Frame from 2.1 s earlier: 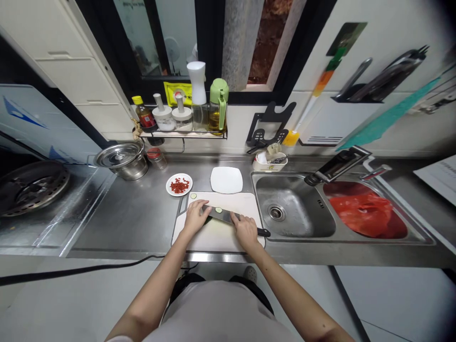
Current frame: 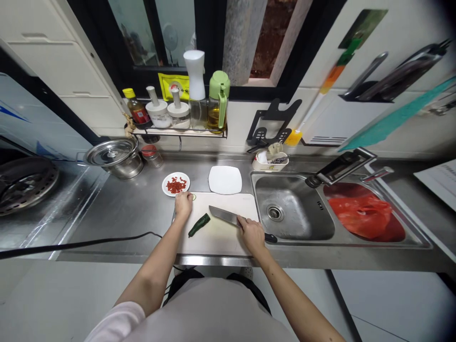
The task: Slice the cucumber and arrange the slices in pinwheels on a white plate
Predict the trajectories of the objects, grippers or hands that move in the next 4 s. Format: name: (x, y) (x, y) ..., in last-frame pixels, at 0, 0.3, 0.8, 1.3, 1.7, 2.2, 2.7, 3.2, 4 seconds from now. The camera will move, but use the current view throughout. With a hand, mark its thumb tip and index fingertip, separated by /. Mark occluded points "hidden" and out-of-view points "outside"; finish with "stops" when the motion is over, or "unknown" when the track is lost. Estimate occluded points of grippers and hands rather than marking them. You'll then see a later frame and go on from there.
kitchen knife with black handle: (232, 219) (232, 218) (230, 219) (223, 218) (216, 222) stops
left hand: (191, 195)/(192, 195) (203, 211)/(203, 212) (206, 223)/(206, 216) (205, 221)/(208, 215) stops
right hand: (242, 225)/(239, 216) (242, 225)/(238, 217) (241, 226)/(236, 220) (230, 226)/(230, 226) (223, 228)/(224, 229) stops

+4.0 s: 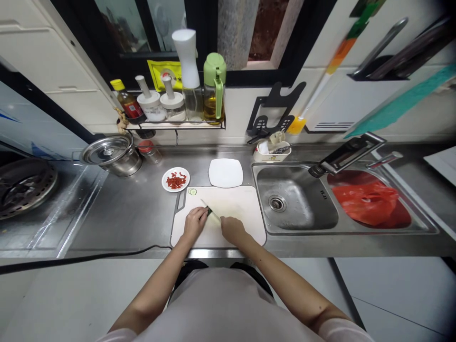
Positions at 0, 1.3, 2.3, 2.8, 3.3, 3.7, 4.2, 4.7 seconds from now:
kitchen knife with black handle: (217, 216) (215, 216) (216, 217) (216, 217) (224, 218) (226, 217) stops
right hand: (225, 222)/(222, 223) (224, 223)/(221, 223) (226, 225)/(222, 225) (225, 225)/(221, 224) (234, 227)/(232, 226) (239, 225)/(235, 222) (238, 222)/(233, 212) (240, 224)/(234, 214)

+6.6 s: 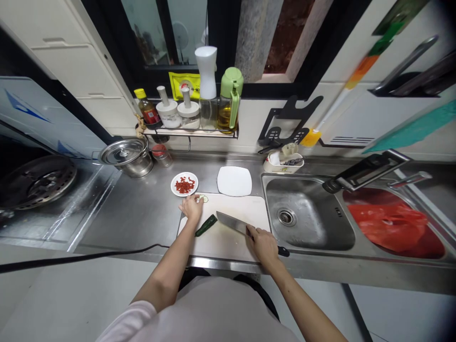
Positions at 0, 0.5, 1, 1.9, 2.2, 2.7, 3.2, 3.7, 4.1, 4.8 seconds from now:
kitchen knife with black handle: (240, 226) (239, 226) (239, 225) (228, 222) (224, 225) (221, 224) (223, 227) (227, 232) (226, 231) (221, 225)
left hand: (201, 197)/(199, 196) (202, 197)/(199, 195) (202, 195)/(200, 194) (211, 221)/(214, 218) stops
right hand: (249, 233)/(248, 226) (248, 232)/(247, 225) (249, 233)/(247, 227) (233, 229)/(235, 231) (229, 231)/(231, 232) (228, 232)/(228, 233) (229, 236)/(230, 235) (235, 243)/(234, 243) (234, 240)/(232, 240) (229, 233)/(227, 234)

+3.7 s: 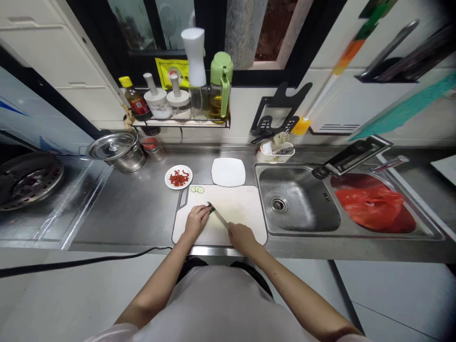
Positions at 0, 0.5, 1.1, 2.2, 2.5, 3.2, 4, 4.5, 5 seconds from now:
kitchen knife with black handle: (223, 220) (222, 219) (217, 214) (219, 217) (218, 216) (217, 215) (218, 216) (218, 215) (214, 211)
right hand: (231, 230)/(230, 230) (230, 227)/(228, 227) (225, 221)/(224, 222) (227, 224)/(226, 225) (226, 223)/(224, 223) (226, 223)/(223, 224) (227, 225)/(225, 224) (226, 223)/(225, 224) (223, 220)/(220, 219)

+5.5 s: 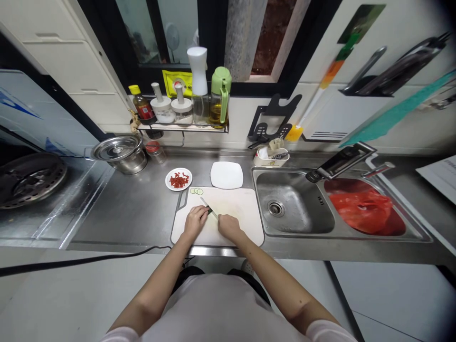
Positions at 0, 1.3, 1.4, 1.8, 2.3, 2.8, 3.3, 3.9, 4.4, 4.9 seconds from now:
kitchen knife with black handle: (214, 214) (235, 212) (234, 212) (235, 221) (234, 221) (236, 219) (235, 218) (235, 217) (234, 215) (228, 213)
thin round cucumber slice: hidden (224, 203) (222, 205) (220, 214) (208, 202) (200, 192) stops
left hand: (207, 212)/(210, 209) (205, 206)/(206, 200) (209, 205)/(209, 200) (221, 212)/(220, 210) (207, 201)/(208, 200) (199, 192)/(198, 191) (201, 191)/(198, 190) (204, 191)/(198, 186) (202, 191)/(196, 186) (205, 211)/(207, 208)
right hand: (222, 221)/(219, 221) (245, 221)/(242, 211) (245, 222)/(242, 211) (245, 227)/(240, 216) (246, 228)/(242, 218) (246, 225)/(244, 217) (245, 223)/(243, 217) (245, 223)/(243, 216) (245, 223)/(241, 218) (234, 220)/(234, 223)

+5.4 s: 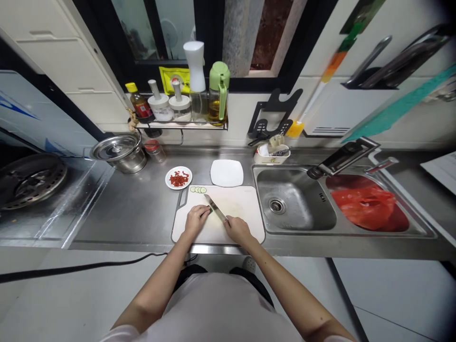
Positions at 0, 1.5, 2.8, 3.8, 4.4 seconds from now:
right hand: (225, 220)/(226, 223) (231, 230)/(229, 231) (221, 219)/(219, 219) (227, 227)/(225, 227) (224, 223)/(221, 223)

